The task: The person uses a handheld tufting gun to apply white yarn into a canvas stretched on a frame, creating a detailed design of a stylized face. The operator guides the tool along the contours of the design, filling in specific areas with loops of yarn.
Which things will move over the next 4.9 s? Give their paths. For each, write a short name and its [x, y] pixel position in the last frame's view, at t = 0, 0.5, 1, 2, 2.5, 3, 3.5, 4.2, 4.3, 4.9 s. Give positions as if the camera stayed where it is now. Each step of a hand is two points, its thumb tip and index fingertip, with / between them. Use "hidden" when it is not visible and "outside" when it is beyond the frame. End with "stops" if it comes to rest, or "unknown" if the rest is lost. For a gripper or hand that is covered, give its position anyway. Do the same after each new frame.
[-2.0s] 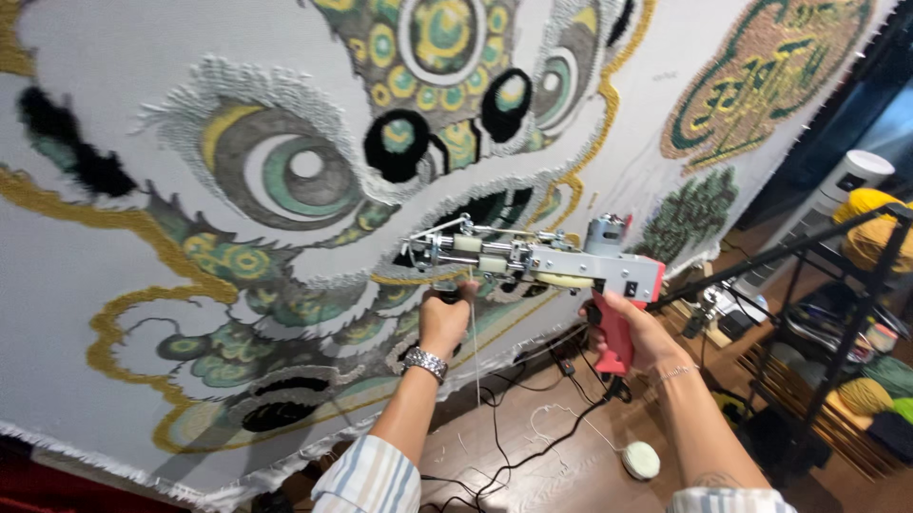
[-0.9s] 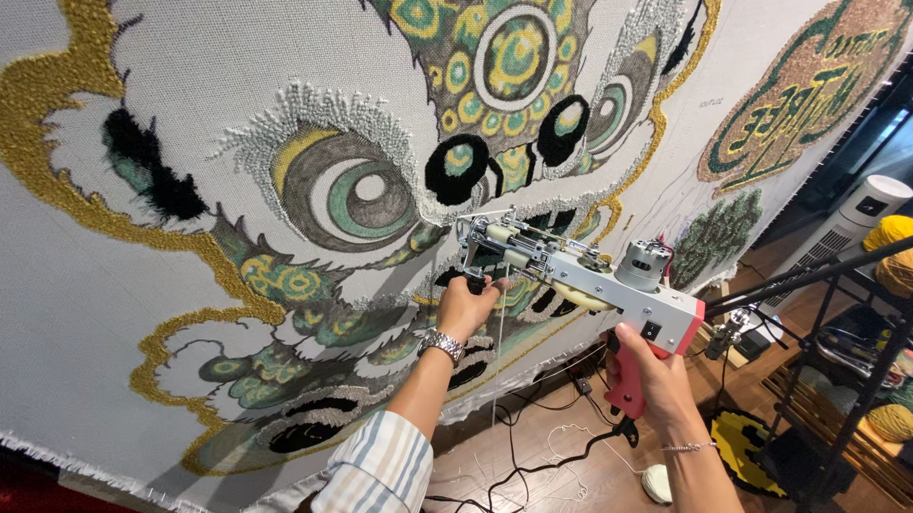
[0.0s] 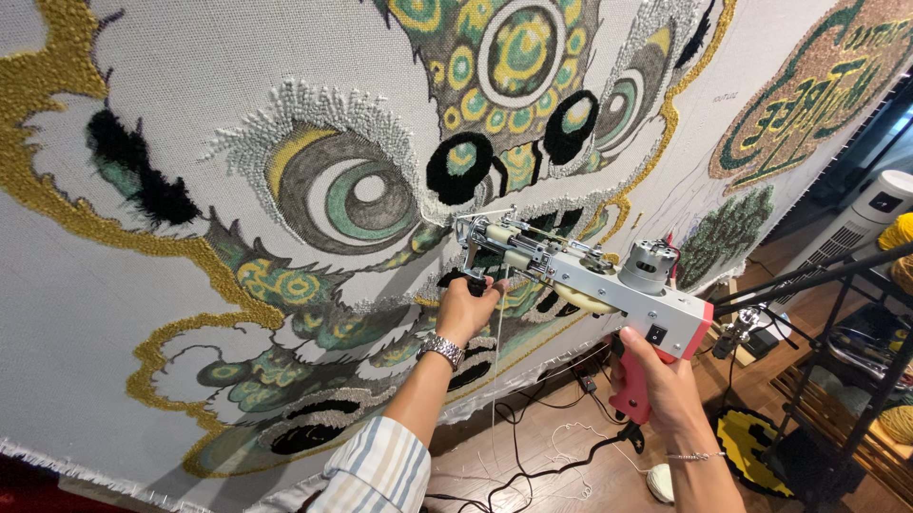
grey and pink tufting gun: [601, 288] [594, 281] [571, 266] [534, 275] [536, 273] [543, 273] [573, 275] [602, 280] [595, 279] [586, 276]
left hand: [506, 285]/[490, 294] [501, 281]/[485, 294] [474, 265]/[455, 271] [438, 256]/[424, 259] [437, 251]/[429, 257] [441, 250]/[434, 260] [490, 263]/[481, 251] [510, 270]/[514, 274] [506, 277]/[509, 280] [502, 280]/[498, 286]
right hand: [626, 332]/[620, 337] [619, 326]/[609, 335] [579, 304]/[585, 314] [535, 324]/[545, 346] [538, 318]/[545, 336] [542, 318]/[548, 328] [589, 323]/[583, 327] [631, 330]/[603, 329] [626, 332]/[599, 331] [616, 326]/[591, 328]

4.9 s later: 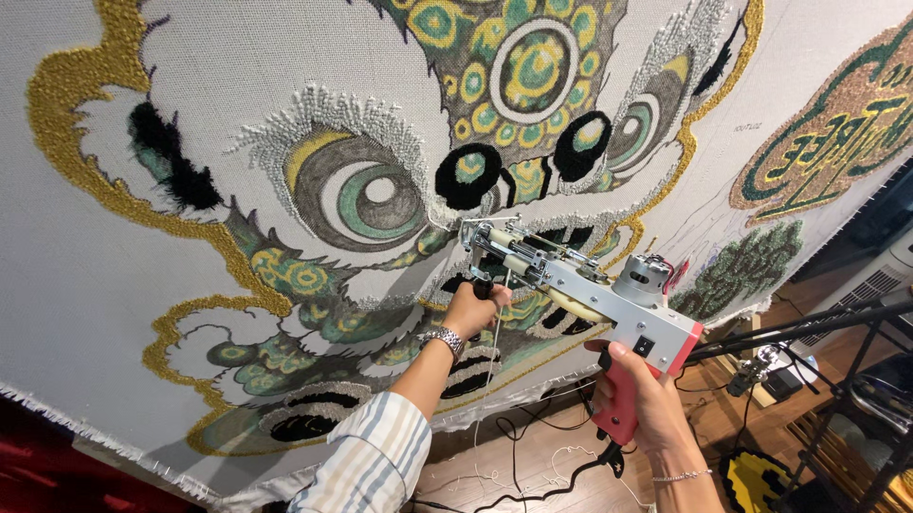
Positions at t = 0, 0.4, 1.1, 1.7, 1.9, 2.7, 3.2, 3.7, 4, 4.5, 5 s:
grey and pink tufting gun: [592, 295] [566, 281] [544, 286] [574, 289] [601, 290] [595, 292] [588, 285] [569, 275] [540, 282] [544, 285] [555, 285]
left hand: [509, 292]/[505, 297] [495, 277]/[492, 279] [469, 255]/[463, 275] [504, 271]/[498, 253] [518, 281]/[519, 285] [514, 293]/[515, 296] [509, 288]/[509, 290] [499, 283]/[492, 287] [476, 269]/[474, 271] [466, 254]/[459, 270] [486, 260]/[481, 262]
right hand: [614, 347]/[591, 346] [577, 328]/[574, 333] [537, 332]/[544, 349] [585, 339]/[571, 338] [624, 342]/[598, 341] [622, 345]/[593, 347] [614, 334]/[585, 340] [586, 326]/[572, 331] [544, 330]/[553, 323] [538, 328]/[545, 346] [556, 329]/[555, 339]

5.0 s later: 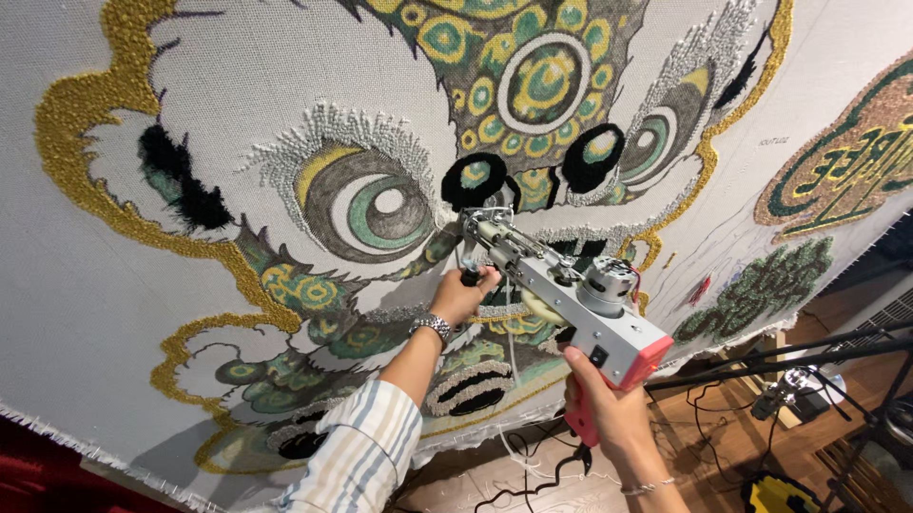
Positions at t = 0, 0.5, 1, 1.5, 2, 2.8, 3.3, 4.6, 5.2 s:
grey and pink tufting gun: [571, 305] [614, 310] [649, 311] [658, 312] [661, 314] [651, 318] [640, 325] [635, 321] [628, 324]
left hand: [500, 276]/[494, 278] [528, 295]/[528, 297] [547, 292]/[536, 299] [473, 238]/[458, 234] [471, 246]/[466, 249] [430, 245]/[422, 223] [424, 220]/[418, 217] [540, 326]/[511, 283] [537, 314]/[527, 323]
right hand: [571, 352]/[570, 361] [644, 371]/[616, 364] [680, 374]/[638, 365] [690, 376]/[648, 368] [692, 377]/[648, 370] [683, 382]/[640, 374] [673, 389]/[631, 381] [673, 384]/[630, 381] [664, 387]/[622, 384]

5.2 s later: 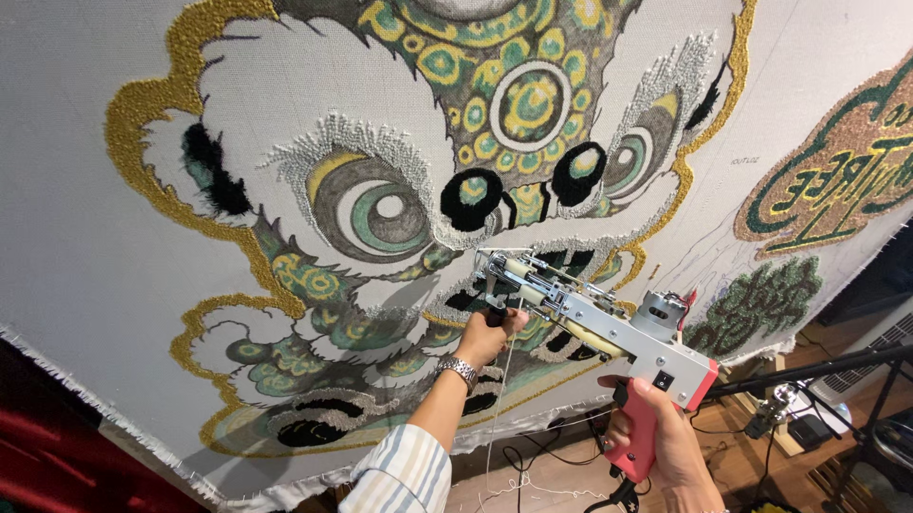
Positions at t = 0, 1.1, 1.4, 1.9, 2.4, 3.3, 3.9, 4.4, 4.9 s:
grey and pink tufting gun: [611, 326] [599, 323] [600, 321] [598, 322] [585, 311] [556, 306] [535, 310] stops
left hand: [527, 317]/[519, 327] [518, 317]/[517, 323] [516, 318]/[513, 326] [519, 321]/[509, 329] [510, 309]/[505, 309] [498, 297]/[494, 297] [488, 289]/[483, 292] [483, 282]/[477, 288] [482, 282]/[476, 286]
right hand: [640, 382]/[603, 382] [625, 374]/[591, 377] [625, 370]/[592, 374] [624, 369]/[588, 375] [606, 358]/[577, 366] [551, 351]/[547, 360] [531, 353]/[534, 361] [519, 359]/[526, 358] [525, 355]/[528, 369]

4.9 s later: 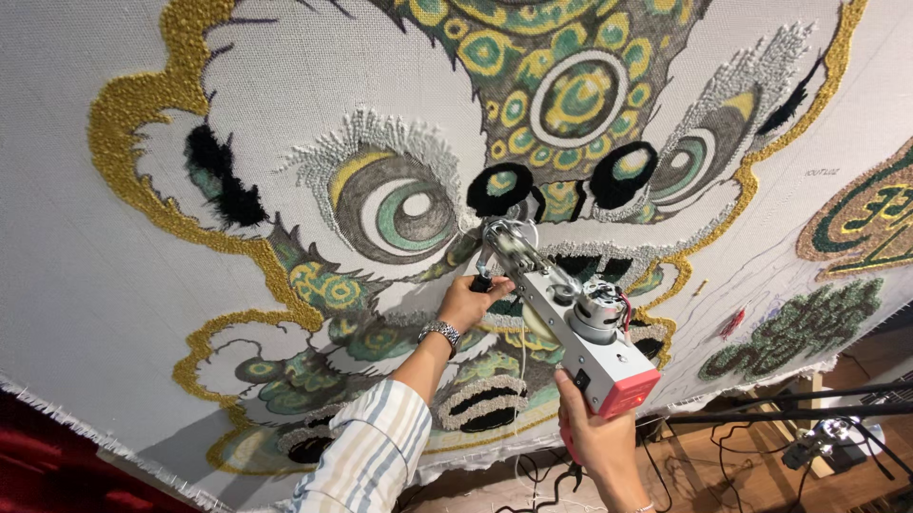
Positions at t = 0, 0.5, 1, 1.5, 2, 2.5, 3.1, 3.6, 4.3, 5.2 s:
grey and pink tufting gun: [566, 321] [573, 320] [636, 333] [668, 345] [643, 344] [636, 340] [648, 345] [645, 339] [628, 326] [575, 314]
left hand: [511, 288]/[503, 291] [516, 290]/[510, 291] [548, 309]/[543, 312] [563, 316]/[559, 317] [551, 324]/[549, 330] [547, 324]/[543, 329] [555, 325]/[553, 328] [550, 324]/[547, 328] [546, 314]/[538, 318] [513, 283]/[505, 298]
right hand: [560, 378]/[562, 392] [570, 374]/[574, 388] [666, 396]/[632, 387] [701, 415]/[656, 401] [674, 406]/[635, 400] [665, 399]/[626, 395] [679, 405]/[641, 400] [676, 399]/[637, 394] [654, 391]/[626, 388] [576, 370]/[581, 376]

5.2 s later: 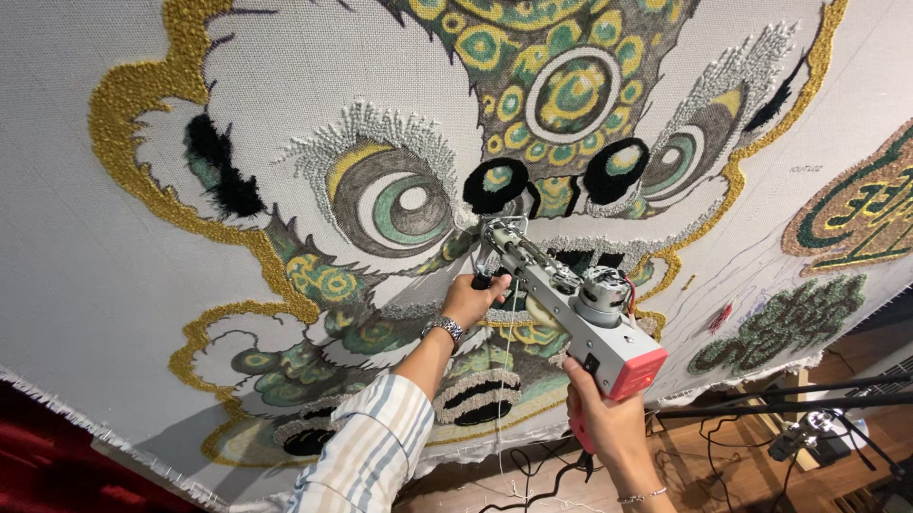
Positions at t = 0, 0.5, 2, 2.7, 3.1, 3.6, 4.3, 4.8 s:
grey and pink tufting gun: [569, 311] [577, 311] [678, 332] [641, 333] [636, 327] [590, 317] [562, 322] [575, 320]
left hand: [508, 281]/[500, 296] [513, 277]/[503, 292] [564, 319]/[561, 318] [551, 327]/[544, 333] [546, 324]/[540, 328] [528, 303]/[525, 307] [515, 292]/[509, 293] [521, 284]/[515, 289]
right hand: [570, 365]/[575, 372] [579, 363]/[582, 376] [714, 403]/[661, 390] [672, 392]/[628, 391] [662, 386]/[623, 385] [597, 378]/[591, 370] [561, 380]/[569, 374] [569, 377]/[574, 385]

